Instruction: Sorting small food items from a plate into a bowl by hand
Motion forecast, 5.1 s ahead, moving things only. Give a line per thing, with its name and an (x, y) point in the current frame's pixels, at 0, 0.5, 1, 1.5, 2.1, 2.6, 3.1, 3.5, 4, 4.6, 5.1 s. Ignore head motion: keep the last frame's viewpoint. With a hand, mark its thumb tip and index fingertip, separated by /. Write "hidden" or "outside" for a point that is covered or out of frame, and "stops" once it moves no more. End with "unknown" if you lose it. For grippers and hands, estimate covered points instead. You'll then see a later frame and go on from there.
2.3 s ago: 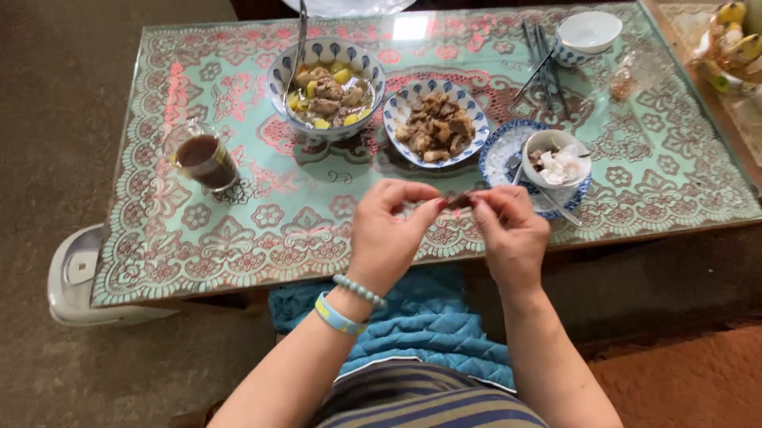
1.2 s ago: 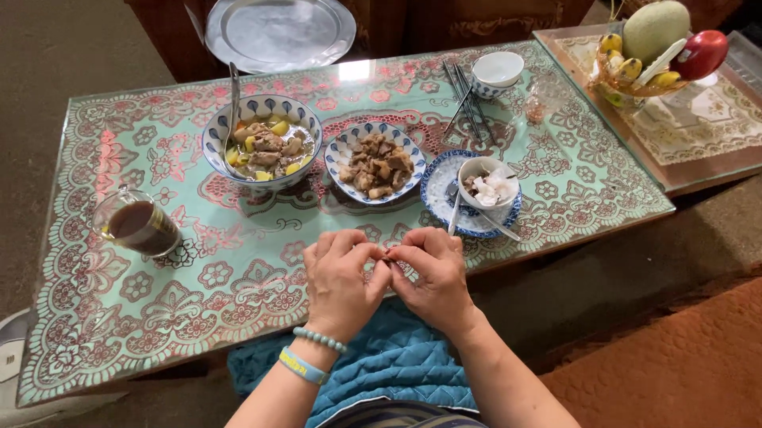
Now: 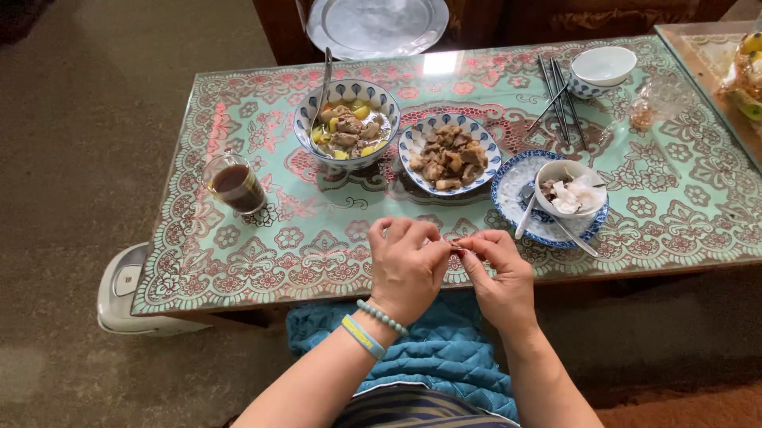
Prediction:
small brown piece of meat: (454, 245) (426, 257) (394, 246) (383, 277) (385, 303) (424, 308) (422, 297) (427, 279) (350, 248) (354, 250) (365, 251)
left hand: (449, 245)/(446, 255) (418, 260)/(424, 259) (371, 281)/(363, 275) (382, 286)/(376, 277) (381, 308)/(375, 309) (416, 324)/(410, 328) (412, 311)/(408, 312) (420, 285)/(416, 286) (346, 253)/(353, 245) (347, 254)/(347, 246) (364, 254)/(362, 248)
right hand: (460, 252)/(457, 242) (430, 258)/(427, 252) (403, 241)/(400, 239) (387, 278)/(382, 272) (390, 310)/(387, 304) (431, 307)/(425, 300) (438, 285)/(432, 282) (466, 245)/(460, 242) outside outside (380, 254)/(383, 224)

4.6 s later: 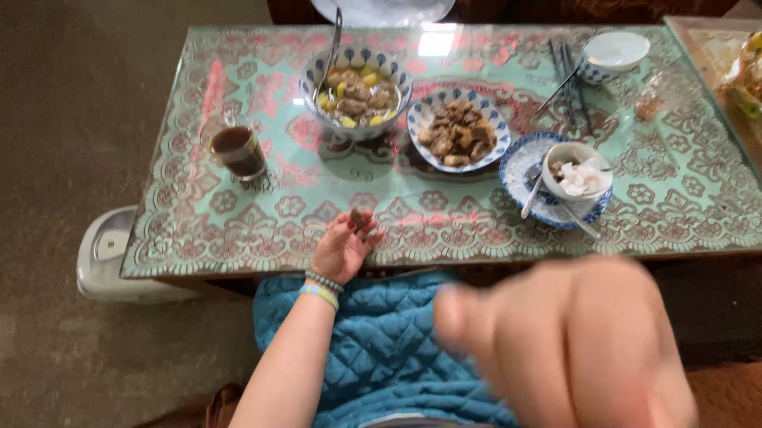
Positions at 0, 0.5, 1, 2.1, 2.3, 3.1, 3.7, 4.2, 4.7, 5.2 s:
small brown piece of meat: (358, 220) (371, 221) (386, 224) (401, 212) (408, 208) (456, 192) (475, 195) (466, 202) (480, 194) (487, 195)
left hand: (351, 223)/(352, 215) (368, 225)/(367, 218) (385, 227)/(383, 215) (400, 215)/(400, 213) (404, 212)/(405, 208) (384, 202)/(389, 197) (483, 343)/(500, 344) unknown
right hand: (644, 414)/(605, 407) (388, 224)/(393, 193) (391, 233)/(398, 197) (406, 220)/(416, 192) (415, 214)/(426, 192) (463, 190)/(481, 176) (485, 197)/(500, 192) (473, 200)/(488, 196) (488, 195)/(500, 191) (510, 203)/(517, 184)

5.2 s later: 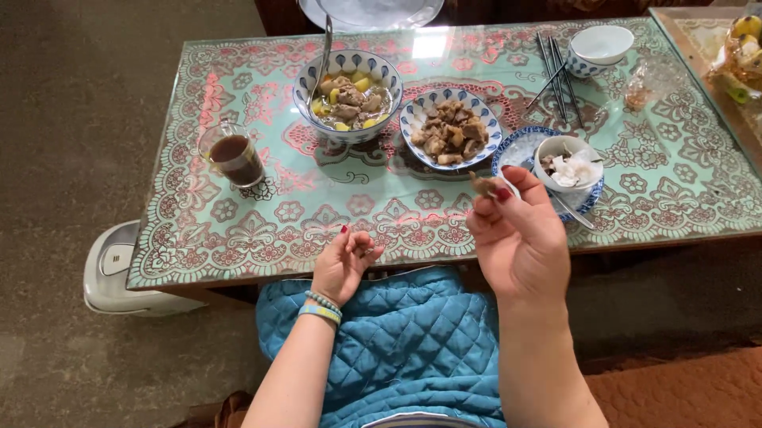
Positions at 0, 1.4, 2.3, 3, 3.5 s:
left hand: (345, 228)/(350, 251) (361, 217)/(368, 233) (578, 170)/(560, 169) (538, 214)/(545, 180) (400, 265)/(401, 249)
right hand: (506, 192)/(512, 173) (567, 190)/(580, 170) (587, 167)/(585, 161) (578, 162)/(579, 151) (576, 185)/(579, 162)

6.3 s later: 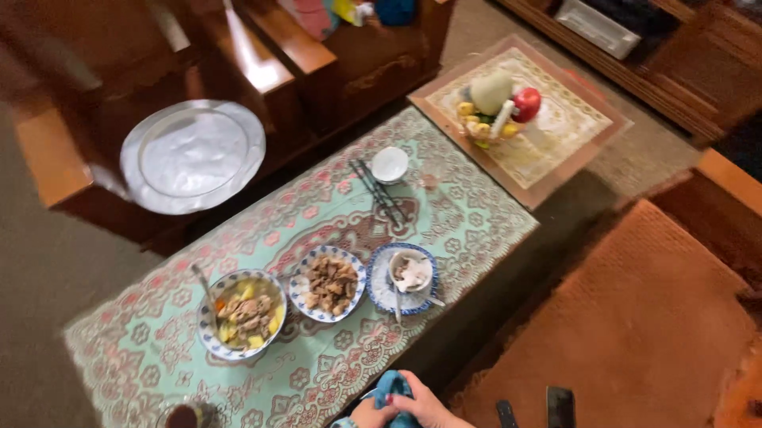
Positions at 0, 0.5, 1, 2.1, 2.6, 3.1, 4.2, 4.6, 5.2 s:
blue quilted blanket: (391, 395) outside outside hidden hidden hidden hidden hidden hidden
left hand: (403, 405)/(395, 406) outside (478, 295)/(483, 303) (508, 212)/(500, 207) (584, 138)/(577, 132) (642, 100)/(631, 82) (629, 46)/(610, 43) (629, 45)/(613, 40) outside
right hand: (389, 397)/(390, 377) outside/(511, 399) outside (573, 222)/(568, 208) (637, 133)/(632, 111) (701, 89)/(703, 66) (672, 30)/(662, 14) (677, 8)/outside outside

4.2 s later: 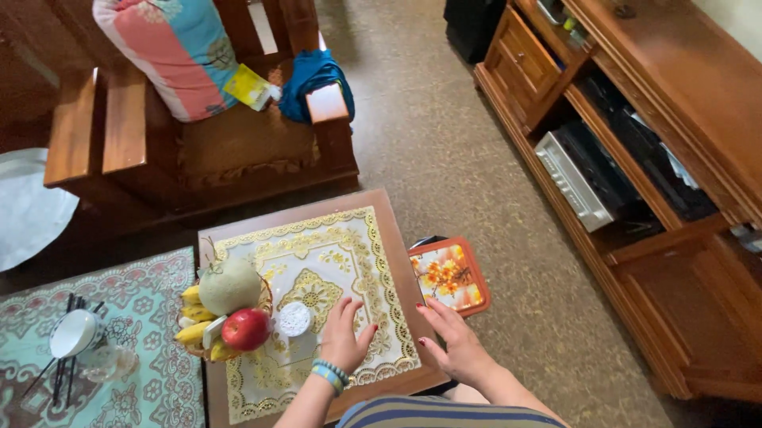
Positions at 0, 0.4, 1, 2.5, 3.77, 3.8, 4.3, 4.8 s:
left hand: (375, 326)/(362, 304) (420, 305)/(405, 287) (544, 205)/(526, 182) outside outside outside outside outside
right hand: (423, 341)/(419, 309) (476, 297)/(468, 269) (588, 206)/(586, 179) outside outside outside outside outside

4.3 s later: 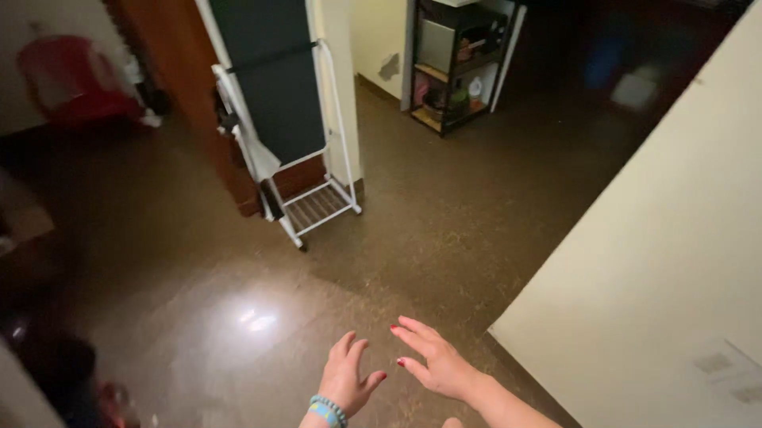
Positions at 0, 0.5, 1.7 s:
left hand: (383, 375)/(366, 344) (412, 222)/(399, 204) (479, 35)/(482, 28)
right hand: (401, 362)/(392, 331) (433, 189)/(427, 177) (517, 71)/(518, 67)

